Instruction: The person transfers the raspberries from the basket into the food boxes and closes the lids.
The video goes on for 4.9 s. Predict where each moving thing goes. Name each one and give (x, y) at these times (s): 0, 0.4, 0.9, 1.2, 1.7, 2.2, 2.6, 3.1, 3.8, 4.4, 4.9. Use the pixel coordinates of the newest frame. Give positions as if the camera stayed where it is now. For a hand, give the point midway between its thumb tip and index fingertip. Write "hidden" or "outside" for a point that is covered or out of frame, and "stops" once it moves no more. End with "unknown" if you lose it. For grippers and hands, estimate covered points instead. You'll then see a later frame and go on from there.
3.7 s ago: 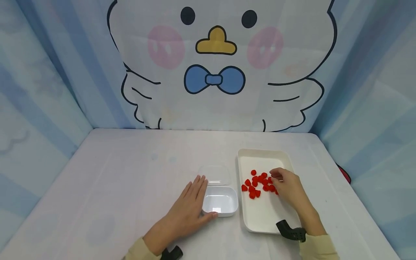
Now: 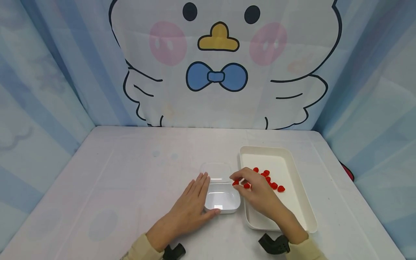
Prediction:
red raspberry: (235, 183) (228, 189) (220, 197) (214, 196) stops
red raspberry: (281, 188) (281, 188) (281, 188) (281, 188) (281, 188) (281, 188) (281, 188) (281, 188) (281, 188) (282, 184) (278, 178)
right hand: (234, 182) (225, 188) (222, 193) (224, 191) (242, 178) (259, 171) (276, 169) (280, 174) (278, 186) (278, 184) (275, 176)

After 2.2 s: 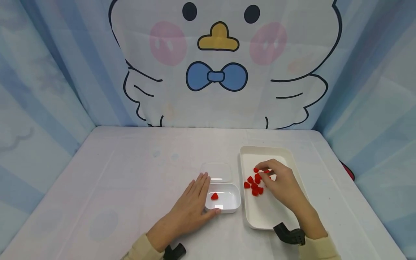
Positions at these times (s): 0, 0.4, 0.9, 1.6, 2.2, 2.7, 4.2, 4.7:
red raspberry: (281, 188) (281, 188) (281, 188) (281, 187) (282, 184) (278, 178) (240, 179) (228, 188)
right hand: (260, 170) (276, 169) (280, 174) (278, 186) (279, 183) (275, 176) (238, 180) (227, 188)

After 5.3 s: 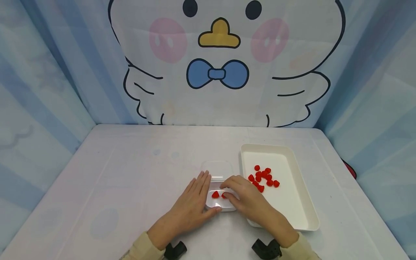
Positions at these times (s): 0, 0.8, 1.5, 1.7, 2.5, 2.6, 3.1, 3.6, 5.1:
red raspberry: (224, 195) (233, 193) stops
right hand: (223, 191) (247, 175) (273, 171) (274, 172) (274, 177) (274, 177) (273, 179) (273, 180) (275, 174)

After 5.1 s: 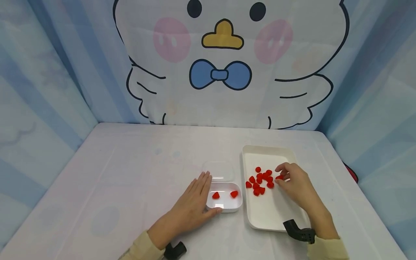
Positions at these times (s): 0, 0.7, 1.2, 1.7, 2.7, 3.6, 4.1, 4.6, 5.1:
red raspberry: (280, 178) (277, 169) (271, 167) (264, 169) (240, 179) (225, 195) stops
right hand: (276, 176) (275, 167) (271, 165) (263, 167) (240, 177) (226, 190) (229, 187) (244, 176) (260, 169)

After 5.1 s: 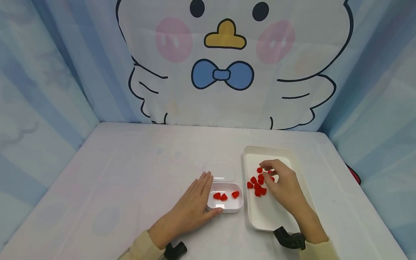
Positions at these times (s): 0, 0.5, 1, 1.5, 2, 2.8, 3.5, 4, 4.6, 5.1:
red raspberry: (272, 179) (272, 179) (272, 179) (272, 179) (271, 180) (271, 178) (272, 177) (272, 175) (268, 175) (261, 174)
right hand: (262, 170) (268, 168) (274, 169) (271, 173) (270, 176) (271, 178) (273, 176) (273, 173) (269, 172) (263, 172)

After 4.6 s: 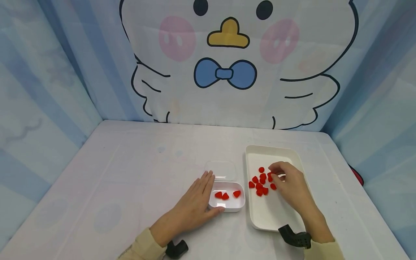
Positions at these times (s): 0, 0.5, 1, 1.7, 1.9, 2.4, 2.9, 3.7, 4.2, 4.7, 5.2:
red raspberry: (270, 175) (263, 174) (255, 178) (237, 186) (234, 190) (227, 200) (227, 203) stops
right hand: (271, 171) (265, 172) (255, 175) (236, 186) (232, 189) (227, 197) (228, 196) (264, 172) (275, 172) (273, 177) (271, 183)

